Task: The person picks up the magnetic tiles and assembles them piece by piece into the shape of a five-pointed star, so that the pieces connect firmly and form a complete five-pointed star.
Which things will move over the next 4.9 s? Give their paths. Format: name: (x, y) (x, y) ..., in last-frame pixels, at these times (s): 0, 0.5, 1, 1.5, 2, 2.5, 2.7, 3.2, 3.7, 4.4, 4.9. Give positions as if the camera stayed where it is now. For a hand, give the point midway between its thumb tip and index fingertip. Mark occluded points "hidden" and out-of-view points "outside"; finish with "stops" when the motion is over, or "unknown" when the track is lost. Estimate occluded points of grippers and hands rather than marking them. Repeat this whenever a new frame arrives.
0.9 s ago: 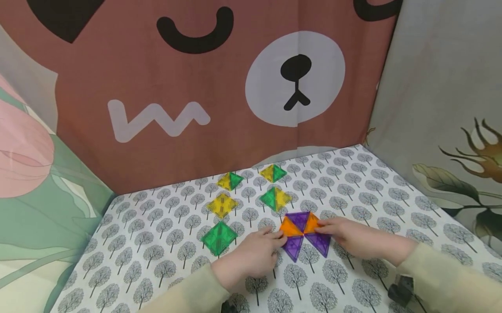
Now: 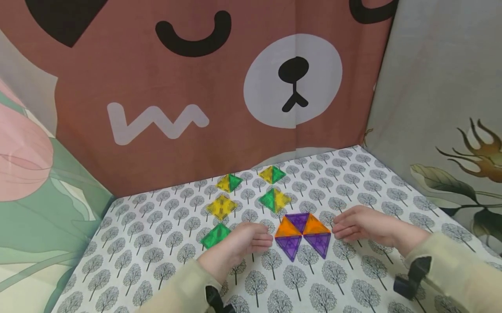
left hand: (269, 231) (270, 229) (271, 230) (278, 233) (282, 236) (283, 238) (282, 236) (280, 235) (279, 235) (278, 238) (279, 240)
right hand: (339, 224) (338, 223) (336, 224) (329, 227) (328, 232) (328, 233) (329, 232) (329, 231) (329, 233) (326, 236) (324, 238)

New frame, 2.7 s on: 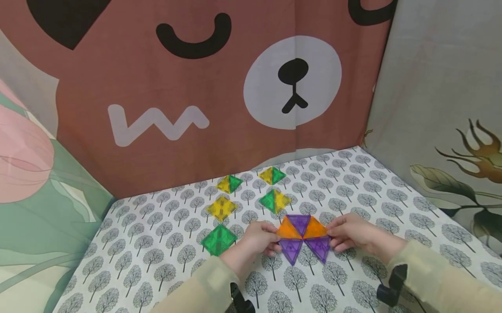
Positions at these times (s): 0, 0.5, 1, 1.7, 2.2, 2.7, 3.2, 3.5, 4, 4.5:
purple and orange five-tile assembly: (303, 239) (303, 237) (302, 237) (300, 239) (300, 240) (300, 241) (296, 250) stops
green two-tile diamond: (219, 240) (219, 240) (219, 240) (219, 240) (219, 240) (219, 240) (219, 240) (219, 240) (219, 240) (209, 244)
left hand: (282, 237) (280, 236) (280, 236) (279, 239) (279, 241) (280, 244) (273, 245) (240, 233) (198, 236) (199, 236)
right hand: (329, 233) (329, 232) (329, 233) (326, 237) (324, 239) (324, 241) (325, 240) (311, 222) (251, 229) (240, 232)

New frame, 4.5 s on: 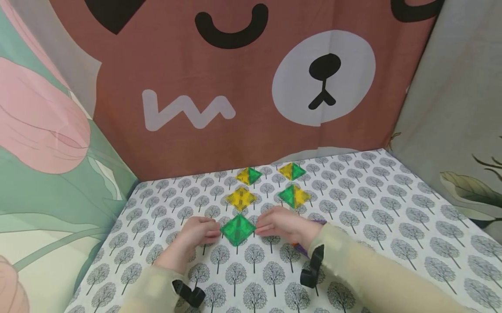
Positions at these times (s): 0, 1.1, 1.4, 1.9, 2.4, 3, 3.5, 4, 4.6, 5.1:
purple and orange five-tile assembly: (302, 249) (302, 249) (302, 249) (302, 249) (302, 249) (302, 249) (302, 249) (302, 249) (302, 249) (324, 244)
green two-tile diamond: (238, 230) (251, 224) (275, 214) (312, 213) (318, 214) (317, 216) (316, 216) (314, 217) (312, 217) (309, 217)
left hand: (219, 224) (238, 221) (260, 211) (296, 211) (304, 215) (305, 217) (305, 218) (304, 218) (301, 219) (298, 219)
right hand: (259, 223) (269, 217) (292, 210) (325, 210) (330, 214) (329, 215) (328, 217) (327, 218) (354, 237) (357, 242)

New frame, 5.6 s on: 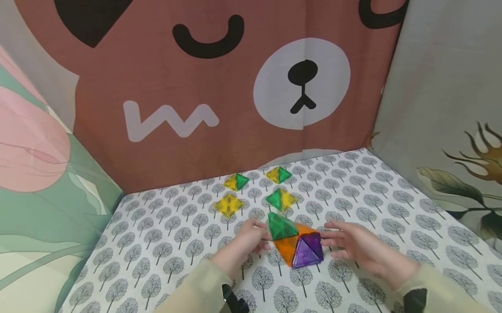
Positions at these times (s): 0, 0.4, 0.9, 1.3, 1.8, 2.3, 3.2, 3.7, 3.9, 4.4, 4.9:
green two-tile diamond: (281, 228) (272, 238) stops
green and yellow two-tile diamond: (282, 199) (282, 199) (282, 199) (282, 199) (282, 199) (280, 205) (283, 209) (286, 218) stops
left hand: (270, 231) (264, 245) (244, 221) (254, 198) (264, 194) (268, 203) (270, 208) (273, 216) (274, 218) (275, 222) (276, 222)
right hand: (329, 223) (316, 214) (316, 206) (307, 190) (304, 188) (301, 194) (300, 204) (303, 214) (303, 215) (301, 218) (299, 219)

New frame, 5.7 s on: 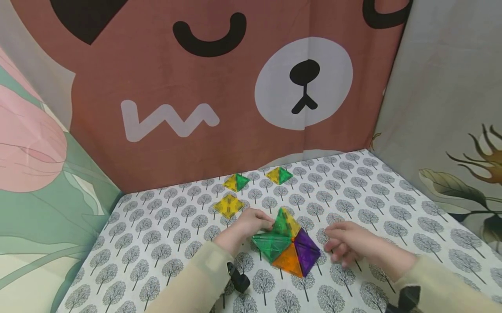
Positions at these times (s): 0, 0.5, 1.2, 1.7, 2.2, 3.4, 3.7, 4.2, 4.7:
green two-tile diamond: (271, 246) (271, 246) (270, 253) (274, 258) stops
green and yellow two-tile diamond: (285, 223) (285, 224) (269, 227) (262, 237) (259, 240) stops
yellow two-tile diamond: (228, 205) (228, 205) (228, 205) (228, 205) (228, 205) (228, 205) (230, 207) (240, 211) (259, 209)
left hand: (275, 224) (274, 226) (259, 238) (256, 250) (244, 243) (211, 199) (213, 199) (229, 209) (248, 207)
right hand: (327, 234) (334, 246) (324, 224) (311, 216) (307, 213) (250, 193) (251, 193) (260, 199) (278, 200)

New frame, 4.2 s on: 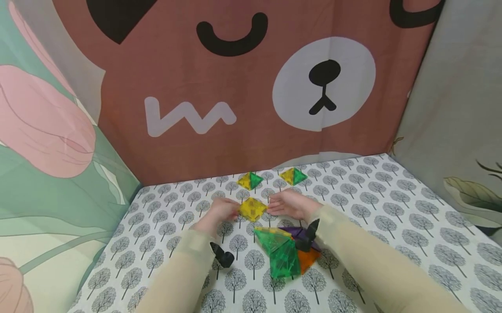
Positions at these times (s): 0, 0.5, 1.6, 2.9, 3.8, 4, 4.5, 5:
purple and orange five-tile assembly: (304, 250) (304, 250) (304, 250) (304, 250) (302, 242) (299, 239) (290, 233) (288, 231)
green two-tile diamond: (285, 261) (285, 261) (285, 261) (285, 261) (287, 262) (290, 261) (297, 256) (297, 255)
green and yellow two-tile diamond: (271, 238) (271, 238) (271, 238) (271, 238) (266, 247) (265, 249) (270, 258) (272, 258)
yellow two-tile diamond: (253, 209) (272, 207) (288, 220) (286, 223) (278, 224) (273, 226) (264, 236) (262, 238)
left hand: (242, 207) (261, 206) (277, 220) (276, 222) (268, 228) (263, 232) (256, 244) (236, 219)
right hand: (272, 199) (291, 201) (305, 215) (325, 238) (329, 233) (325, 227) (310, 214) (304, 200)

